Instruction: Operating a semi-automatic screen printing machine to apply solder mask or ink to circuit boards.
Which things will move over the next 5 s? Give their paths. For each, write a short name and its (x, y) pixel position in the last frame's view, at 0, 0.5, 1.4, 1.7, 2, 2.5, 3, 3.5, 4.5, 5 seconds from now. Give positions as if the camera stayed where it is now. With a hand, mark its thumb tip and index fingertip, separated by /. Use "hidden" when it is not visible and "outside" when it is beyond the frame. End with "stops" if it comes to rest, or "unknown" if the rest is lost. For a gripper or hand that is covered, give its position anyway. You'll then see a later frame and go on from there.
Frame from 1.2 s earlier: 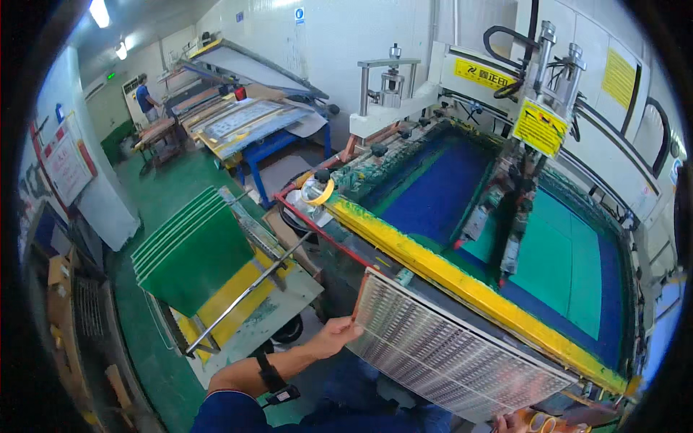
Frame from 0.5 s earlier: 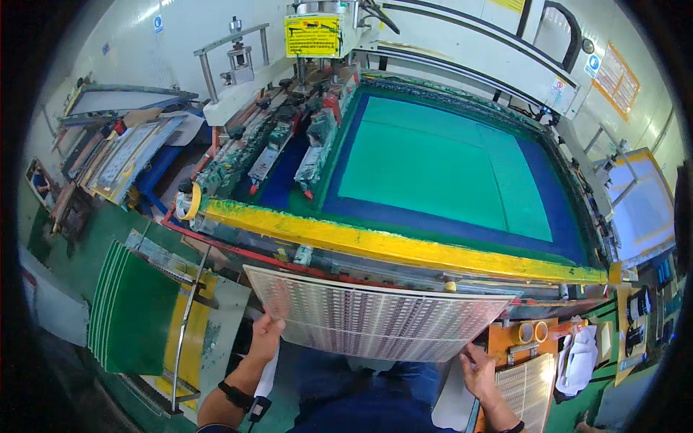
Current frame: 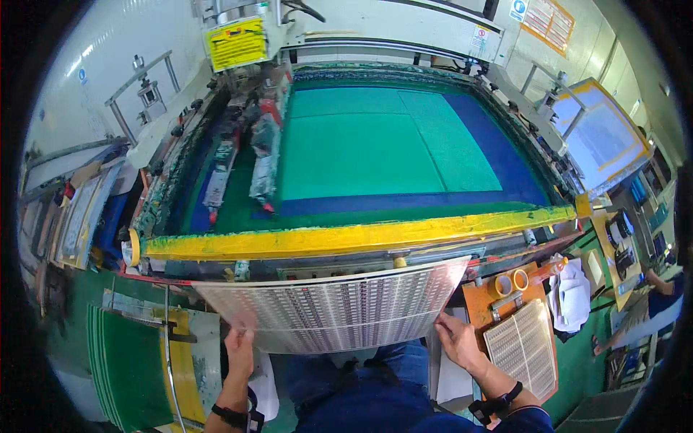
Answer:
copper-patterned circuit board: (341, 314) (341, 292) (349, 293) (360, 294) (373, 297) (350, 307) (386, 301) (554, 210) (516, 177) (364, 144)
green coated circuit board: hidden hidden hidden hidden hidden hidden (351, 174) (348, 169) (265, 184) (162, 239)
left hand: (252, 331)/(249, 315) (250, 318)/(249, 305) (255, 314)/(256, 307) unknown
right hand: (442, 328)/(441, 315) (441, 323)/(443, 308) (440, 326)/(443, 310) (442, 327)/(442, 314) (451, 337)/(452, 325) (446, 343)/(447, 334) (488, 336)/(491, 325) (605, 251)/(602, 250) (586, 233)/(583, 230) (524, 259)/(527, 253)

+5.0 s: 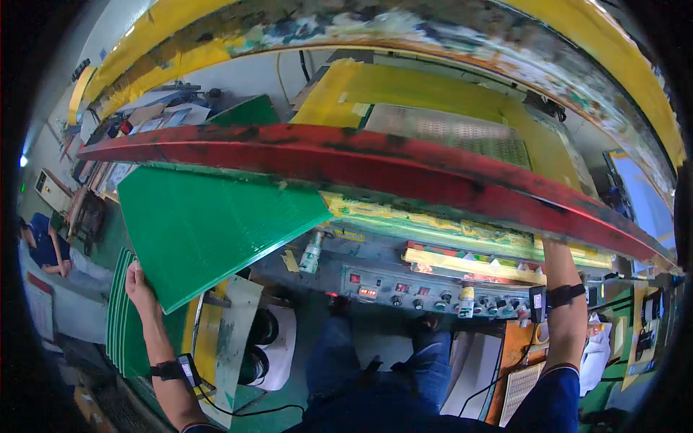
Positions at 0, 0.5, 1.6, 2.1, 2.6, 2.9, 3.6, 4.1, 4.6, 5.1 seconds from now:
copper-patterned circuit board: (449, 146) (438, 127) (449, 159) (446, 167) (445, 166) (445, 169) (436, 172) (422, 176) stops
green coated circuit board: (217, 206) (217, 205) (221, 205) (220, 200) (219, 196) (219, 200) (212, 209) (210, 240) (176, 313) (175, 354)
left hand: (136, 265)/(141, 262) (134, 262)/(138, 260) (143, 257)/(148, 258) (145, 257)/(149, 260) (144, 258)/(150, 261) (146, 262)/(151, 261) (137, 272)/(142, 271) (151, 318)/(156, 314) (177, 395)/(151, 384) (165, 414)/(140, 412)
right hand: (569, 310)/(574, 305) (550, 244)/(551, 243) (542, 193)/(543, 199) (535, 190)/(537, 192) (531, 187)/(533, 195) (534, 192)/(537, 198) (367, 203)/(355, 189) (319, 175)/(302, 177) (273, 295)/(273, 238) (218, 287)/(188, 257)

